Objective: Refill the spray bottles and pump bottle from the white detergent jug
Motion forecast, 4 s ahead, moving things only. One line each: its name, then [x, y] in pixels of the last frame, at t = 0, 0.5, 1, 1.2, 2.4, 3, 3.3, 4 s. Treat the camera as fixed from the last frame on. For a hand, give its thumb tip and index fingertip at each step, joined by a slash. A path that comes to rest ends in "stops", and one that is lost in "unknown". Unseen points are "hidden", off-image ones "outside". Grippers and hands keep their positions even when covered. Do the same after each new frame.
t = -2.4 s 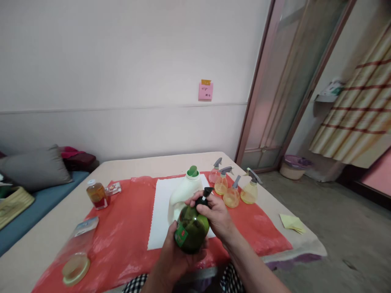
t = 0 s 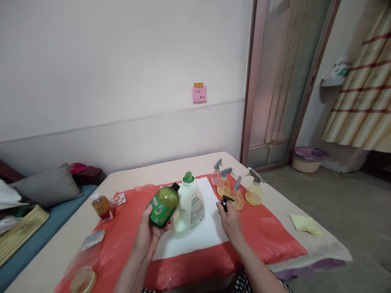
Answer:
green pump bottle: [164, 205] [168, 184] [171, 180] [172, 179] [172, 169] [173, 164] [177, 165] [185, 163]
black pump head with tube: [225, 203] [215, 207] stops
left hand: [155, 205]/[162, 203] [163, 180]/[163, 182] [170, 173]/[164, 175] [171, 171]/[164, 174] [178, 162]/[165, 161] [180, 158]/[168, 154] [186, 159]/[173, 155] [193, 163]/[185, 150]
right hand: [218, 203]/[220, 204] [211, 208]/[212, 205] [212, 208]/[213, 206] [212, 208]/[213, 205] [213, 208]/[214, 203] stops

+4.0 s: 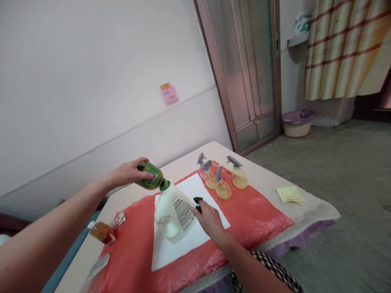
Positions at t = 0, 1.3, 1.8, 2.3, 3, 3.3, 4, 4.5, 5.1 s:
green pump bottle: [149, 176] [161, 246] [179, 255] [179, 254] [180, 251] [183, 245] [190, 245] [188, 248] [181, 257]
black pump head with tube: [198, 203] [211, 193] [201, 200] [186, 215] [184, 218] [186, 214] [187, 212] [184, 217] [169, 236]
left hand: [154, 174]/[150, 162] [144, 254]/[147, 231] [166, 266]/[166, 246] [168, 266]/[166, 245] [181, 265]/[166, 250] unknown
right hand: [193, 207]/[195, 201] [202, 194]/[203, 196] [195, 201]/[197, 199] [180, 221]/[181, 216] [175, 225]/[177, 225] [178, 220]/[181, 220] [179, 220]/[181, 219] [175, 227]/[178, 223] [165, 252]/[168, 235]

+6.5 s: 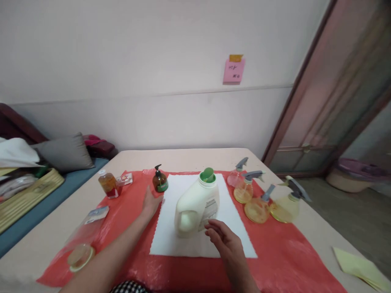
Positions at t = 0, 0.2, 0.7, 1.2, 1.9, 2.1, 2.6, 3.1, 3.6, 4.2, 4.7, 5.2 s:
small round yellow spray bottle: [257, 210] [257, 210] [257, 210] [245, 228] [208, 281] [204, 284] [200, 247] [187, 232] [173, 197] [181, 178] [184, 173] [187, 170]
grey spray head with peach collar: [268, 194] [268, 194] [268, 194] [264, 209] [250, 266] [242, 258] [373, 247] [263, 219] stops
left hand: [163, 195]/[151, 185] [168, 210]/[163, 203] [189, 240]/[188, 240] [196, 246]/[198, 246] outside/[200, 253] [188, 254]/[225, 291] [183, 239]/[198, 240] [173, 234]/[179, 217] [168, 196]/[166, 192] [183, 175]/[173, 166] [191, 170]/[178, 160] [197, 168]/[182, 155]
right hand: [210, 228]/[207, 222] [217, 224]/[215, 220] [263, 204]/[268, 201] unknown

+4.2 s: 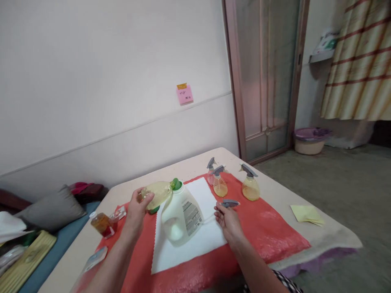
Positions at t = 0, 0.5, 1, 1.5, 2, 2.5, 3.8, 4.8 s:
small round yellow spray bottle: [155, 195] [155, 190] [156, 187] [159, 181] [162, 176] [163, 174] [170, 239] [176, 247]
grey spray head with peach collar: [228, 204] [229, 203] [227, 203] [228, 202] [228, 202] [229, 202] [222, 205] [210, 212]
left hand: [152, 192]/[147, 187] [156, 186]/[149, 182] [158, 183]/[150, 177] [161, 178]/[154, 169] [168, 173]/[161, 162] [168, 171]/[161, 161] [155, 242]/[160, 236] [160, 244]/[167, 236]
right hand: [216, 202]/[219, 204] [218, 201]/[220, 204] [217, 202]/[219, 203] [217, 201]/[219, 203] [218, 201]/[219, 203] [218, 200]/[219, 202] [222, 203]/[216, 202] [206, 213]/[202, 211]

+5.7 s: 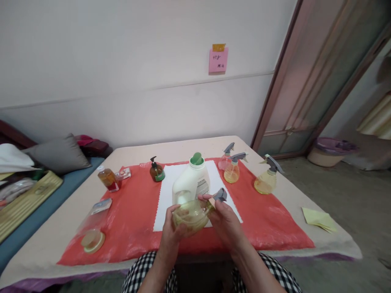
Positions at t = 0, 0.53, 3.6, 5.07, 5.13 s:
small round yellow spray bottle: [191, 217] [194, 220] [147, 182] stops
grey spray head with peach collar: [219, 197] [220, 196] [141, 168] stops
large yellow spray bottle: [266, 182] [266, 182] [266, 182] [224, 221] [216, 231]
grey spray head with pale green trigger: [274, 164] [274, 164] [274, 164] [264, 195] [256, 205]
left hand: [185, 220]/[180, 207] [181, 213]/[186, 210] [161, 201]/[151, 193] [214, 255]/[194, 220] [219, 266]/[194, 233]
right hand: [217, 198]/[206, 197] [218, 202]/[207, 196] [206, 200]/[204, 198] [251, 204]/[247, 197] [243, 217]/[236, 206]

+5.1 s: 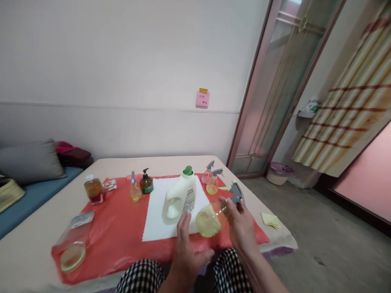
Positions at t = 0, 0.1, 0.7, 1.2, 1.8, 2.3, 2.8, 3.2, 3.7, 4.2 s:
large yellow spray bottle: [210, 220] [204, 229] outside outside [164, 236] [169, 186] [173, 175] [177, 168] [179, 163] [186, 157]
grey spray head with pale green trigger: [235, 195] [231, 200] [223, 246] [223, 241] [238, 191] [222, 197] [225, 197] stops
left hand: [203, 245]/[188, 218] [207, 253]/[190, 225] unknown
right hand: [228, 199]/[226, 197] [224, 205]/[219, 203] [227, 269]/[213, 252] [214, 250]/[207, 239] [231, 192]/[228, 190] [217, 196]/[214, 199] [219, 195]/[216, 199] stops

